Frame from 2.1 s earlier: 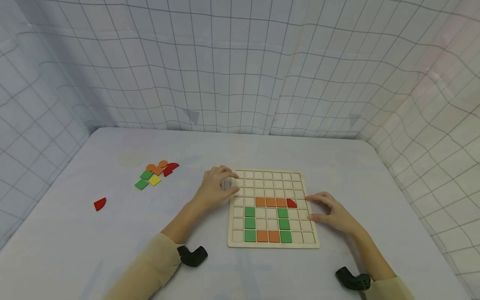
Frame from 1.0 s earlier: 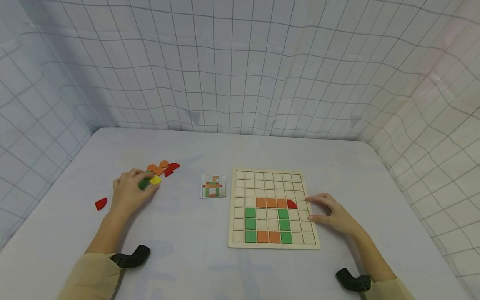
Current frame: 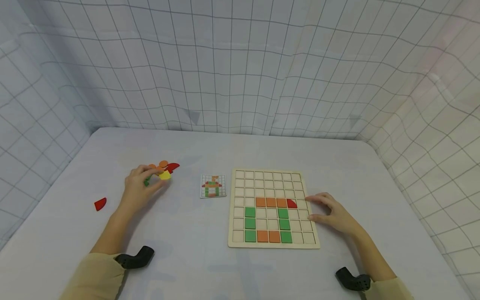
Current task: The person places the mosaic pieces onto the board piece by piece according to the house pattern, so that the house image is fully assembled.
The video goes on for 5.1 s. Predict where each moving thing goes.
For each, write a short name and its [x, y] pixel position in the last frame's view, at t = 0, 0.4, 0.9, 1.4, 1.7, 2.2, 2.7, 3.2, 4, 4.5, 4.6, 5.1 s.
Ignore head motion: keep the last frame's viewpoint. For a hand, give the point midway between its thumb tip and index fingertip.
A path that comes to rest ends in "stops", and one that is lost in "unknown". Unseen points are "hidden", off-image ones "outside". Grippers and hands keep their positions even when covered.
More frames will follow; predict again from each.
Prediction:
yellow square tile: [165, 176] [205, 180] [241, 194] [251, 200] stops
left hand: [157, 178] [197, 183] [234, 195] [244, 200] [244, 202] [243, 202] [239, 193] [183, 168] [162, 172] [163, 171] [163, 171] [168, 170]

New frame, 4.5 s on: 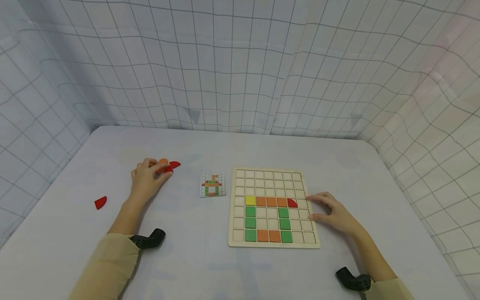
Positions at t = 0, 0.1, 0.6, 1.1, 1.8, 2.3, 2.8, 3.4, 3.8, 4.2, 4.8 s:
red quarter-circle tile: [168, 169] [168, 170] [172, 168] [214, 180] [240, 199] stops
left hand: [163, 170] [163, 169] [169, 169] [208, 182] [235, 200] [235, 201] [236, 201] [225, 189] [175, 174] [128, 183] [98, 200]

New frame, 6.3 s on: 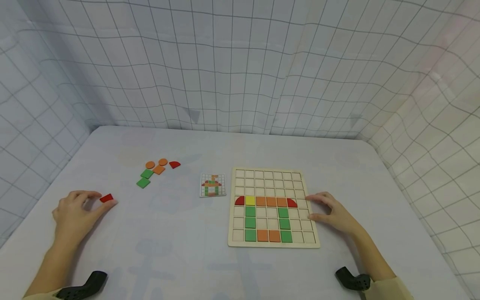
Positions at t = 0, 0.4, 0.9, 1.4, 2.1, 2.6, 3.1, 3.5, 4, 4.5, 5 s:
red quarter-circle tile: [107, 198] [108, 197] [110, 196] [110, 195] [164, 176] [225, 180] [247, 188] [250, 190] stops
left hand: [100, 199] [102, 198] [102, 196] [106, 195] [159, 177] [221, 180] [244, 189] [248, 191] [247, 190] [246, 189] [220, 175]

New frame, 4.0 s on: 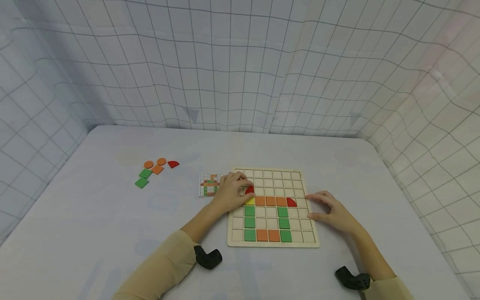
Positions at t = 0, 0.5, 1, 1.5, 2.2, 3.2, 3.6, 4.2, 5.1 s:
green square tile: [142, 182] [142, 182] [142, 182] [142, 182] [141, 183] [168, 174] [208, 173] [254, 186] [260, 191]
left hand: [247, 190] [245, 189] [219, 175] [152, 175] [134, 184] [159, 177] [201, 176] [246, 188] [253, 191]

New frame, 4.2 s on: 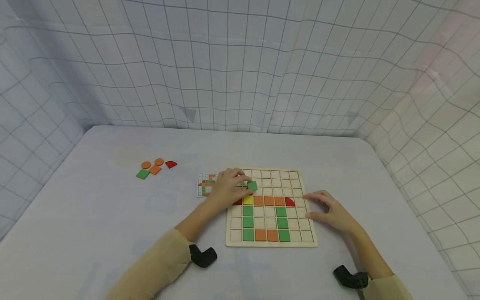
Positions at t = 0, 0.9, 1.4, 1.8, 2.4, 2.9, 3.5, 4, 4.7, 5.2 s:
green square tile: [143, 174] [143, 174] [143, 174] [143, 174] [143, 174] [143, 174] [142, 174] [142, 174] [175, 168] [220, 174]
left hand: [244, 187] [251, 191] [251, 191] [240, 180] [168, 169] [137, 173] [135, 176] [135, 174] [166, 171] [213, 176]

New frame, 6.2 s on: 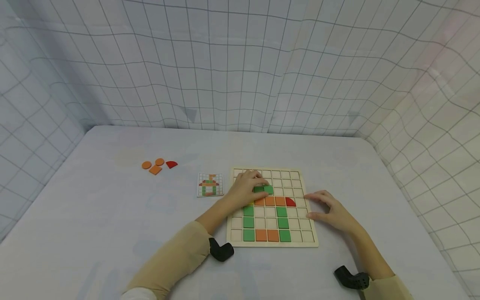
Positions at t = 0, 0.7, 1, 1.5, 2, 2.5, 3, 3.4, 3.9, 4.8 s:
red quarter-circle tile: [172, 164] [172, 164] [172, 164] [172, 164] [172, 164] [172, 164] [171, 164] [172, 164] [181, 160] [256, 177]
left hand: [261, 190] [262, 191] [262, 191] [259, 186] [212, 164] [170, 162] [163, 164] [163, 165] [173, 162] [248, 178]

